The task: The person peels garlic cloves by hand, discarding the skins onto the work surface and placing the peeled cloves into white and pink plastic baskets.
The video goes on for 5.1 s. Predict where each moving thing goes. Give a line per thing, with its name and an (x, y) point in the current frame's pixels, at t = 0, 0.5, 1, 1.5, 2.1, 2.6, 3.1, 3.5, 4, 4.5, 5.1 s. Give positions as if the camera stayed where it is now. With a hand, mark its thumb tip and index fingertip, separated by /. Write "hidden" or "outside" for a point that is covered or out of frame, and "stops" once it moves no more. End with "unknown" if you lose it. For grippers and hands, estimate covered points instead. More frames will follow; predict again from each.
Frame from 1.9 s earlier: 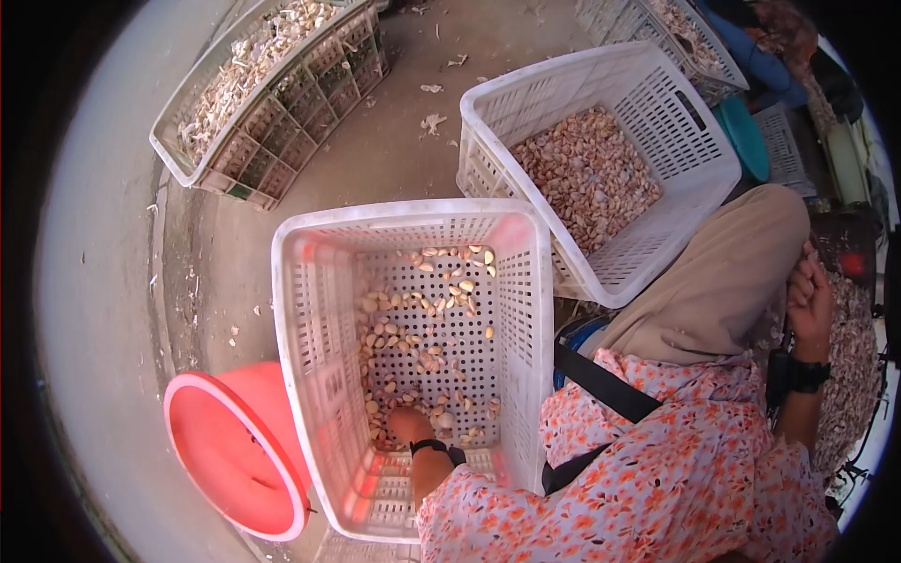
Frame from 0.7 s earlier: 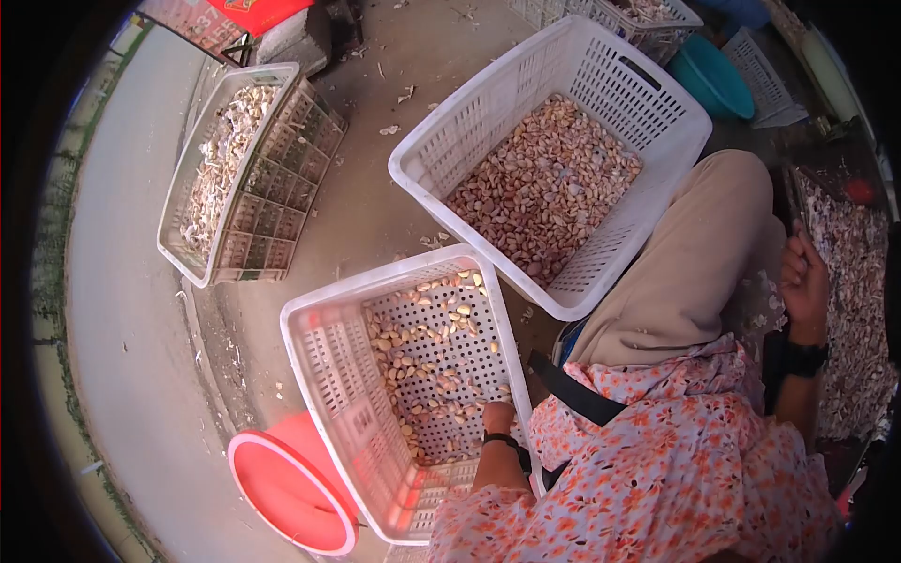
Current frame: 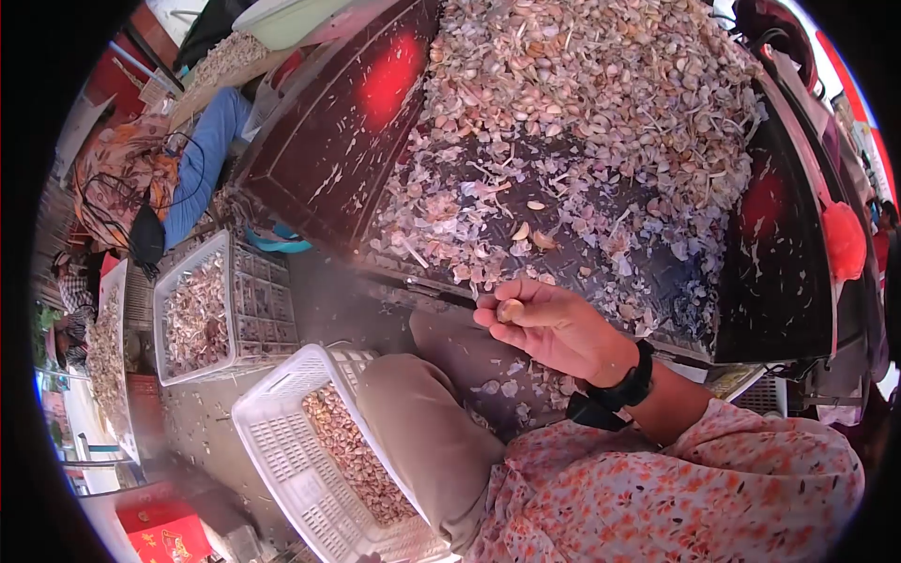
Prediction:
small bunch of garlic cloves: (510, 310) (630, 250) (605, 211) (601, 184) (604, 187) (608, 194) hidden hidden hidden hidden hidden
slim yellowish garlic clove: (521, 232) (521, 232) (521, 232) (525, 232) (517, 226) (511, 221) (544, 215) (540, 222) stops
right hand: (515, 312)/(500, 296) (641, 235)/(614, 243) (617, 200)/(593, 211) (619, 176)/(590, 182) (616, 180)/(592, 187) (608, 185)/(600, 193) (607, 195)/(595, 202) (625, 182)/(614, 181) (625, 177)/(617, 175) (604, 189)/(589, 184) (605, 189)/(589, 191)

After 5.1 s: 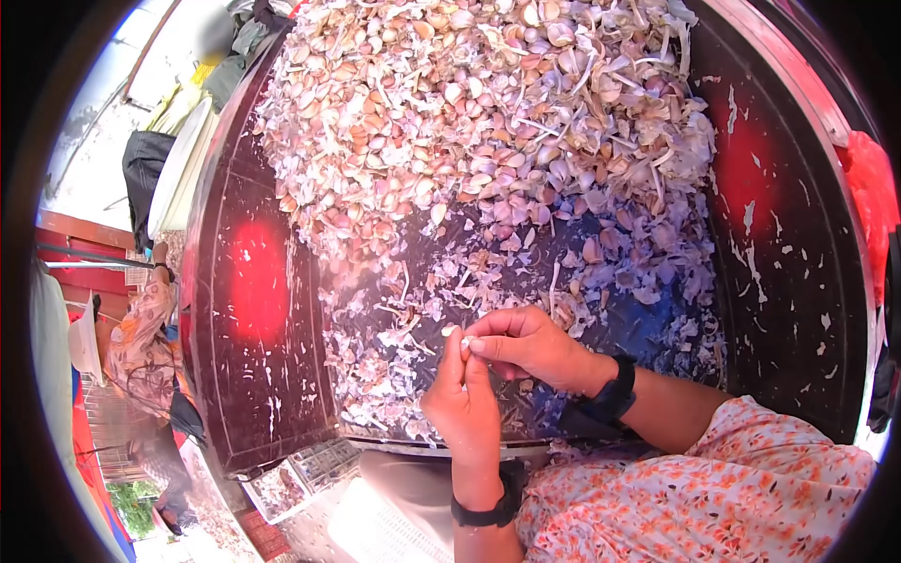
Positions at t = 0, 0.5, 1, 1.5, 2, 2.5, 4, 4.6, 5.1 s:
small bunch of garlic cloves: hidden hidden hidden hidden hidden (540, 322) (499, 309) (511, 335) (532, 365)
pinkish garlic clove: (466, 345) (478, 368) (481, 370) (480, 373) hidden hidden hidden hidden hidden
left hand: (475, 356)/(454, 331) (480, 376)/(471, 352) (478, 376)/(479, 354) (477, 380)/(481, 361) (496, 541)/(529, 515) outside (491, 304)/(487, 297) (489, 336)/(493, 325) (516, 356)/(509, 352)
right hand: (477, 340)/(464, 344) (485, 366)/(477, 371) (490, 374)/(490, 370) (493, 373)/(487, 366) (496, 324)/(484, 311) (539, 265)/(496, 285) (520, 302)/(502, 286) (504, 351)/(490, 336) (512, 384)/(511, 389)

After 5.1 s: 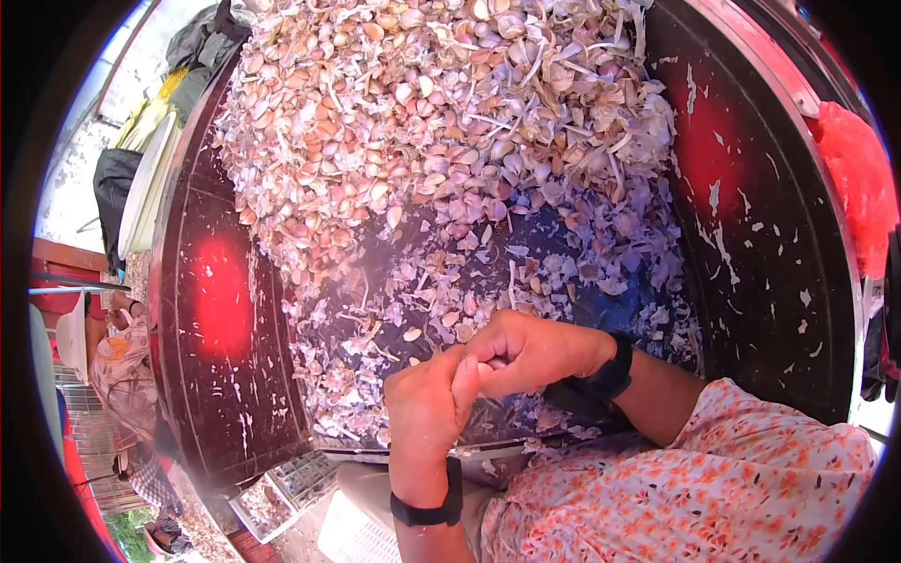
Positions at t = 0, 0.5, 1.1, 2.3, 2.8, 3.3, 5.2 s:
small bunch of garlic cloves: (493, 365) (475, 398) hidden (539, 345) (570, 345) hidden hidden
left hand: (475, 357)/(469, 353) (426, 344)/(431, 331) (581, 249)/(585, 236) (602, 284)/(610, 250) (555, 319)/(553, 301) (480, 353)/(462, 326) unknown
right hand: (472, 386)/(473, 391) (481, 427)/(458, 419) outside (538, 365)/(496, 361) (575, 302)/(555, 333) (494, 328)/(478, 329) unknown

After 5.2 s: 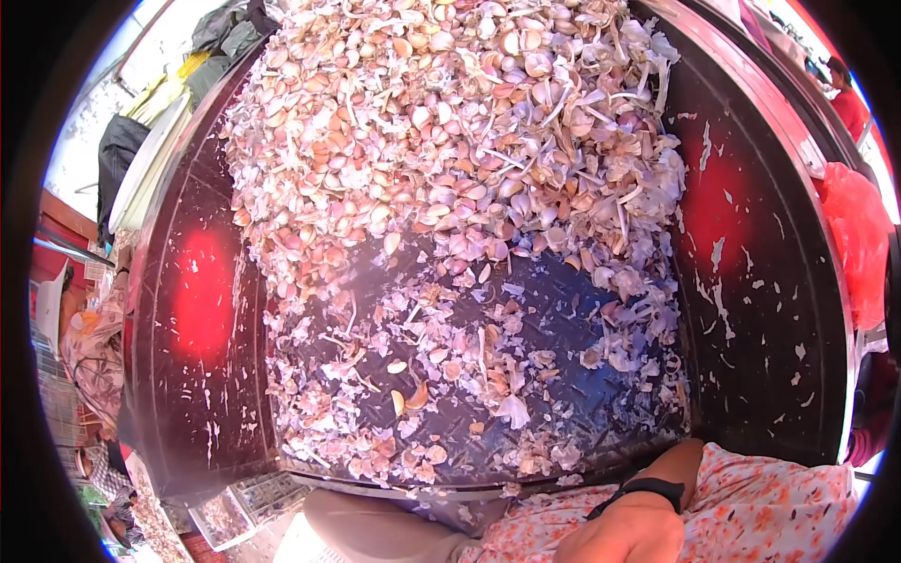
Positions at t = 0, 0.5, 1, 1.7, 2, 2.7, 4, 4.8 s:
small bunch of garlic cloves: hidden hidden (507, 402) (510, 370) (502, 376) (499, 383) (530, 366) (516, 369)
plump white garlic clove: (391, 243) (391, 243) (391, 243) (391, 243) (399, 272) (445, 416) (515, 358) (440, 419)

